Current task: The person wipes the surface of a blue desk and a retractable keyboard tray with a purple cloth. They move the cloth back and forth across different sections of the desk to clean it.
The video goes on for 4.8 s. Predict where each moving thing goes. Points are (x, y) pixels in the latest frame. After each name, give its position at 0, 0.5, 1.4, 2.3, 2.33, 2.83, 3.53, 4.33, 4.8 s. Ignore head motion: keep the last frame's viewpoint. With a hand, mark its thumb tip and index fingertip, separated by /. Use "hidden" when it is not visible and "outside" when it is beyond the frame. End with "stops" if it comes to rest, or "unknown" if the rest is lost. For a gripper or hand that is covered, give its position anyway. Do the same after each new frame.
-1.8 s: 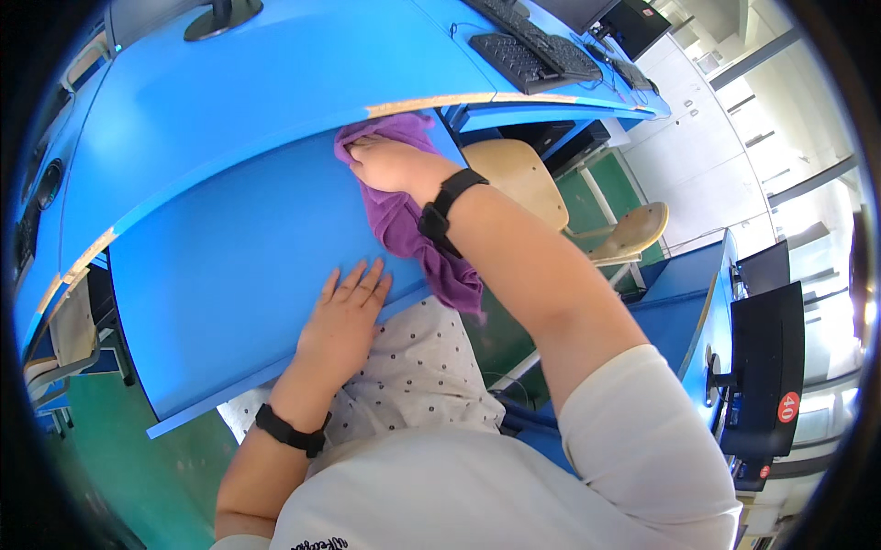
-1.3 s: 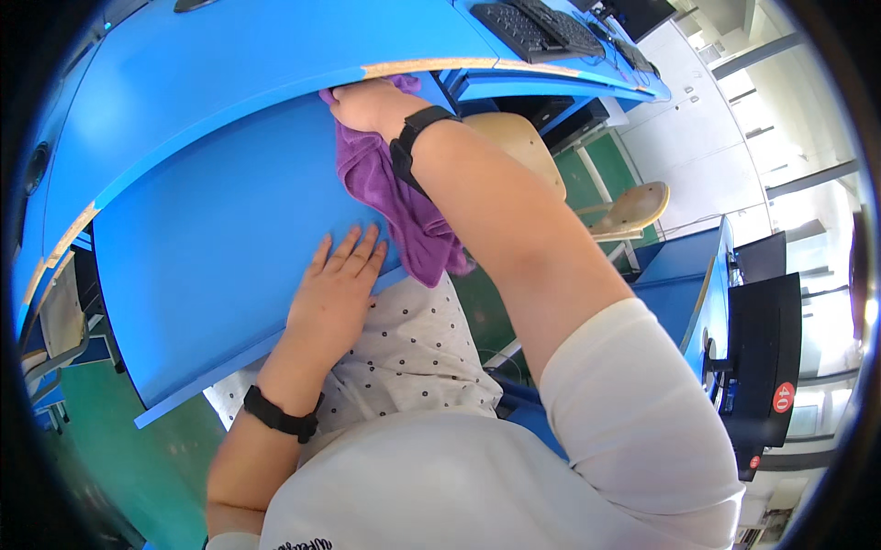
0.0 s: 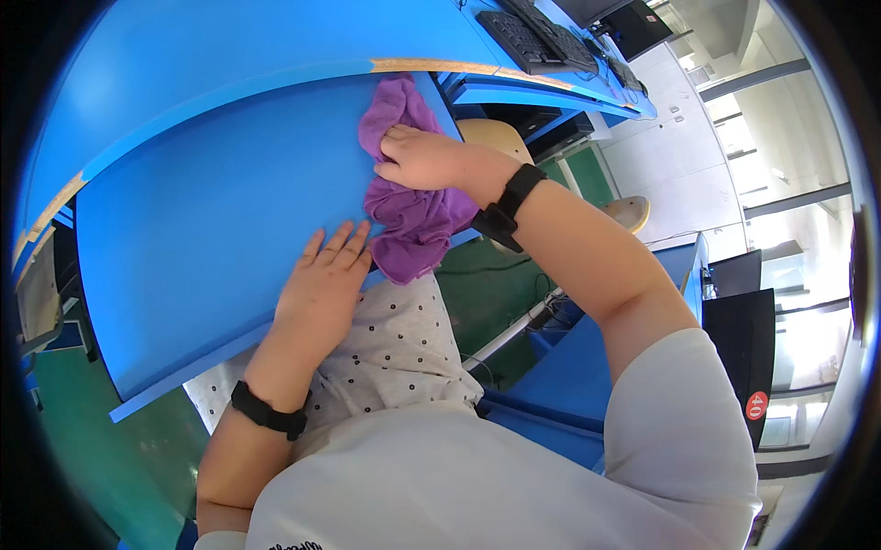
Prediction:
purple cloth: (413, 197) (407, 179) (434, 181) (423, 179) (422, 178) (441, 185) (439, 184) (454, 179) (451, 178)
right hand: (370, 160)/(379, 144) (379, 193)/(388, 177) (424, 225)/(426, 219) (404, 246)/(401, 233) (404, 245)/(401, 232) (441, 249)/(439, 234) (409, 178)/(408, 168) (435, 206)/(436, 205) (423, 205)/(424, 201)

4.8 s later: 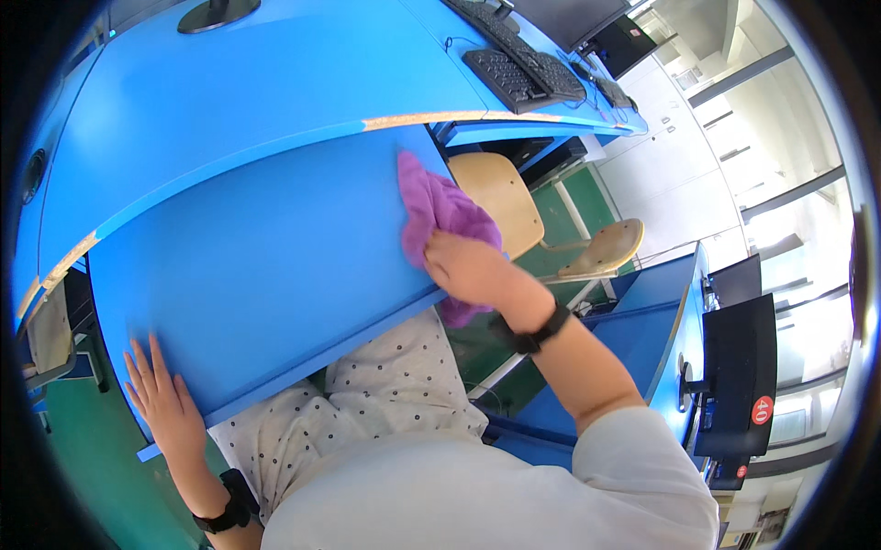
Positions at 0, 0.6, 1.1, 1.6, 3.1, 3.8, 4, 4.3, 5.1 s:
purple cloth: (446, 220) (440, 202) (447, 217) (438, 213) (429, 205) (423, 219) (435, 209) (430, 211) (424, 217)
right hand: (421, 247)/(421, 243) (415, 244)/(419, 241) (407, 249)/(409, 239) (405, 256)/(406, 249) (409, 255)/(404, 234) (396, 220)/(395, 208) (408, 240)/(402, 217) (401, 236)/(393, 215) (392, 270)/(386, 260)

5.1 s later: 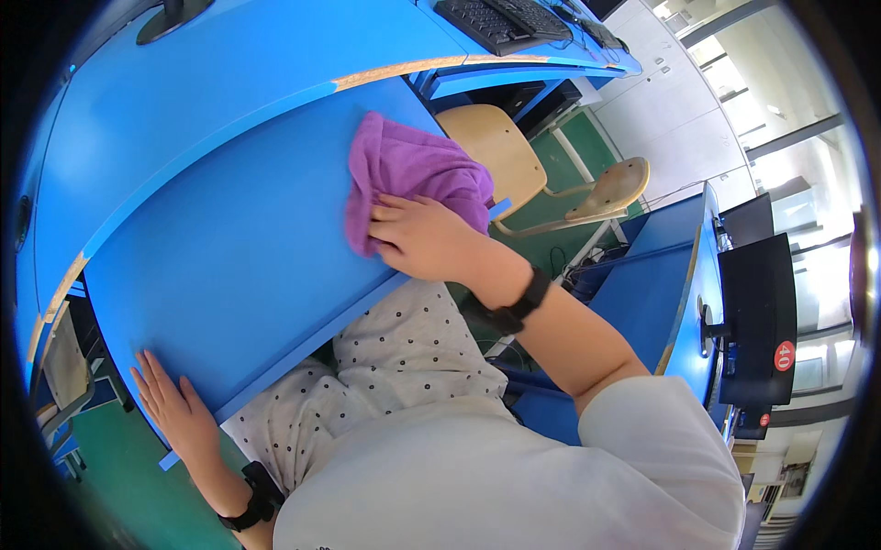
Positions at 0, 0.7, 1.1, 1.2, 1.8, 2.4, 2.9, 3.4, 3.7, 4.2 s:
purple cloth: (413, 176) (422, 189) (436, 177) (435, 188) (405, 184) (383, 172) (376, 165) (380, 166) (390, 178) (396, 177)
right hand: (386, 236)/(380, 227) (393, 186)/(397, 171) (423, 224)/(420, 201) (409, 207)/(411, 189) (358, 155)/(365, 132) (329, 123)/(336, 99) (328, 117)/(336, 88) (332, 118)/(352, 90) (339, 141)/(360, 127) (350, 131)/(369, 111)

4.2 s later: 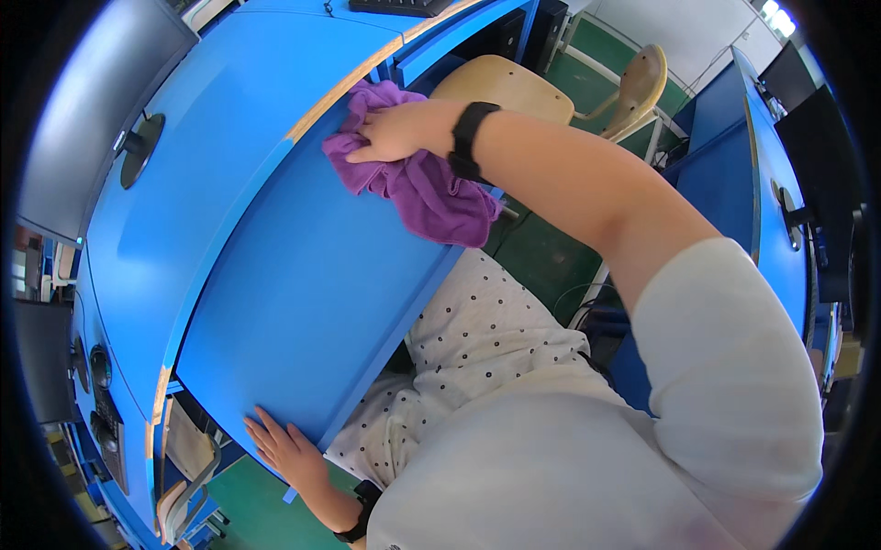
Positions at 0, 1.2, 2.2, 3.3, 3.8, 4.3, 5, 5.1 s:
purple cloth: (413, 175) (415, 164) (437, 170) (426, 173) (424, 174) (421, 171) stops
right hand: (345, 158)/(360, 127) (342, 126)/(348, 92) (406, 132)/(406, 98) (399, 134)/(379, 123) (384, 147)/(362, 117) (380, 145)/(372, 102) (384, 113)/(367, 92) (381, 117)/(365, 97)

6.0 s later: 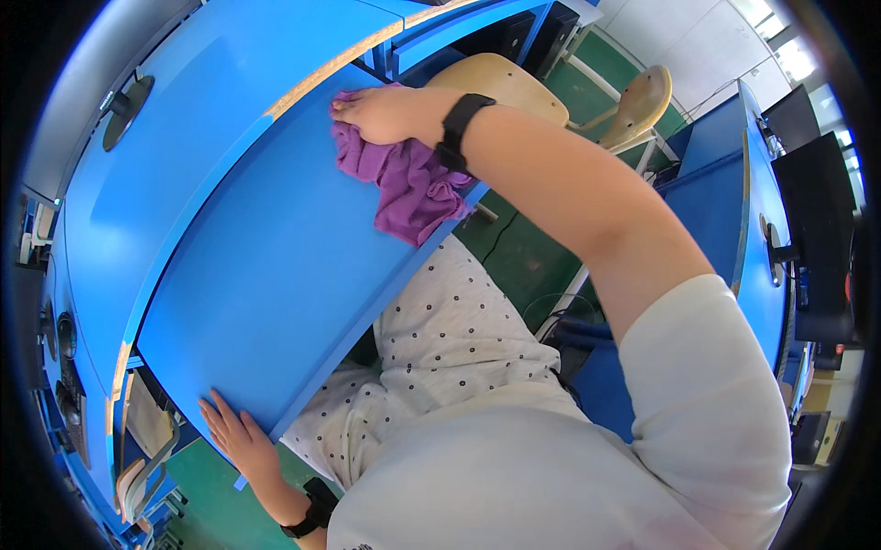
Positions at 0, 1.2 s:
purple cloth: (403, 168) (421, 166)
right hand: (365, 127)/(337, 115) (388, 128)/(360, 117)

